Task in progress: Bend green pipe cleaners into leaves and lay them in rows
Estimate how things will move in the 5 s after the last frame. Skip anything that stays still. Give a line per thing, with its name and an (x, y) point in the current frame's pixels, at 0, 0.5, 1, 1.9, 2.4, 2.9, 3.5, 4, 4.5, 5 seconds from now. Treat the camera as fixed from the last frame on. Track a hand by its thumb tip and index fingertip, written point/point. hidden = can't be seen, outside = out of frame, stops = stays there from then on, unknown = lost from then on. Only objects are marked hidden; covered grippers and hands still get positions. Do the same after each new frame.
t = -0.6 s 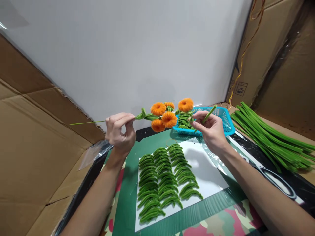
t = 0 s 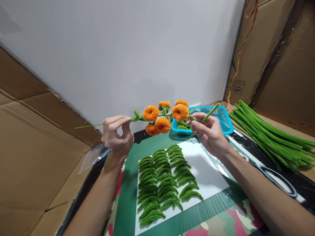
orange pipe cleaner flower sprig: (158, 118) (157, 117) (159, 114) (162, 116) (165, 123) (162, 125) (162, 125) (162, 126) (166, 127) (165, 128)
short green pipe cleaner: (205, 119) (205, 121) (205, 120) (203, 120) (199, 127) (202, 125) (208, 125) (209, 121) (209, 122) (213, 124)
left hand: (129, 122)/(129, 120) (130, 121)/(129, 120) (130, 121)/(128, 120) (130, 121)/(129, 121) (133, 122)/(138, 121) (134, 124)/(142, 123) (132, 123)/(138, 122) stops
right hand: (191, 123)/(191, 117) (195, 123)/(194, 120) (195, 122)/(194, 120) (196, 122)/(194, 121) (191, 118)/(188, 126) (189, 123)/(190, 123) (191, 122)/(192, 121) (192, 120)/(192, 118) (196, 118)/(193, 120) (195, 119)/(193, 118)

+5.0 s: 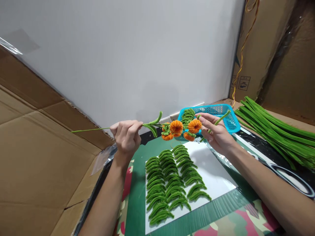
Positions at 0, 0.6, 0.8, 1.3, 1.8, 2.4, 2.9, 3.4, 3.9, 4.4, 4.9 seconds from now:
orange pipe cleaner flower sprig: (169, 128) (166, 124) (165, 123) (165, 121) (166, 121) (155, 124) (159, 131) stops
short green pipe cleaner: (217, 123) (216, 124) (213, 126) (213, 125) (213, 125) (204, 125) (199, 131) (195, 125) (180, 141) (178, 142) (174, 152)
left hand: (139, 126)/(142, 124) (139, 122)/(143, 119) (137, 121)/(141, 119) (136, 121)/(142, 119) (135, 122)/(144, 120) (138, 125)/(141, 126) (147, 138)/(146, 137) (148, 131)/(155, 129) (182, 138)/(180, 145) (173, 149)/(174, 157) (170, 161)/(175, 169)
right hand: (198, 118)/(196, 117) (196, 124)/(195, 119) (192, 127)/(192, 119) (193, 127)/(196, 124) (192, 127)/(195, 123) (201, 115)/(196, 113) (196, 129)/(196, 127) (185, 130)/(184, 133) (182, 143)/(191, 149) (184, 142)/(189, 144) (181, 147)/(179, 146)

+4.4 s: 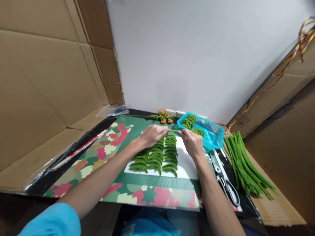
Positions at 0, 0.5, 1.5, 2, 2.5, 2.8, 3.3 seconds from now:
short green pipe cleaner: (175, 131) (170, 135) (174, 141) stops
left hand: (170, 132)/(166, 139) (166, 137)/(164, 145) (174, 144)/(174, 152) (176, 145)/(177, 149) (173, 142)/(175, 146) (173, 142)/(177, 148) (176, 144)/(180, 151)
right hand: (179, 133)/(180, 137) (176, 134)/(173, 134) (177, 135)/(171, 136) (177, 135)/(172, 139) (175, 139)/(170, 140) (176, 136)/(173, 139) (175, 139)/(173, 141)

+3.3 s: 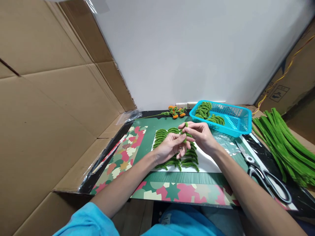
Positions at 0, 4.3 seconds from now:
right hand: (186, 129)/(184, 132) (174, 135)/(168, 128)

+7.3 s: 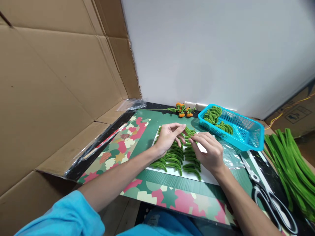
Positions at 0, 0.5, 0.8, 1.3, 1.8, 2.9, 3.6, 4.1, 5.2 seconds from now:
left hand: (188, 126)/(186, 131) (188, 127)/(186, 130) (188, 128)/(186, 130) (187, 127)/(186, 132) (189, 129)/(185, 133) (191, 130)/(185, 134) (188, 129)/(186, 132) (189, 129)/(184, 133) (191, 133)/(190, 135)

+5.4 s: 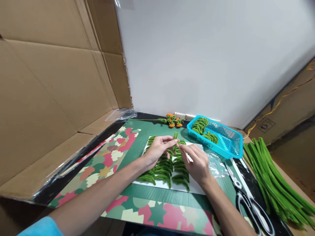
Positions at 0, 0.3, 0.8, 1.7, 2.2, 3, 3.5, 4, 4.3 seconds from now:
short green pipe cleaner: (176, 140) (181, 143) (180, 142) (184, 144) (183, 143) (180, 142) (173, 143) (175, 136) (177, 137)
black and white scissors: (243, 193) (243, 193) (243, 193) (243, 193) (243, 193) (243, 193) (243, 194) (228, 187) (213, 180)
left hand: (180, 141)/(180, 144) (182, 144)/(179, 146) (180, 141)/(175, 147) (182, 145)/(181, 151) (181, 142)/(178, 148) (180, 138)/(176, 141) (179, 137)/(175, 135) (180, 139)/(183, 137) (181, 142)/(185, 146)
right hand: (182, 151)/(177, 147) (185, 148)/(181, 141) (188, 147)/(182, 142) (189, 146)/(189, 148) (187, 147)/(185, 147) (238, 174)/(237, 175) (246, 204)/(259, 191) unknown

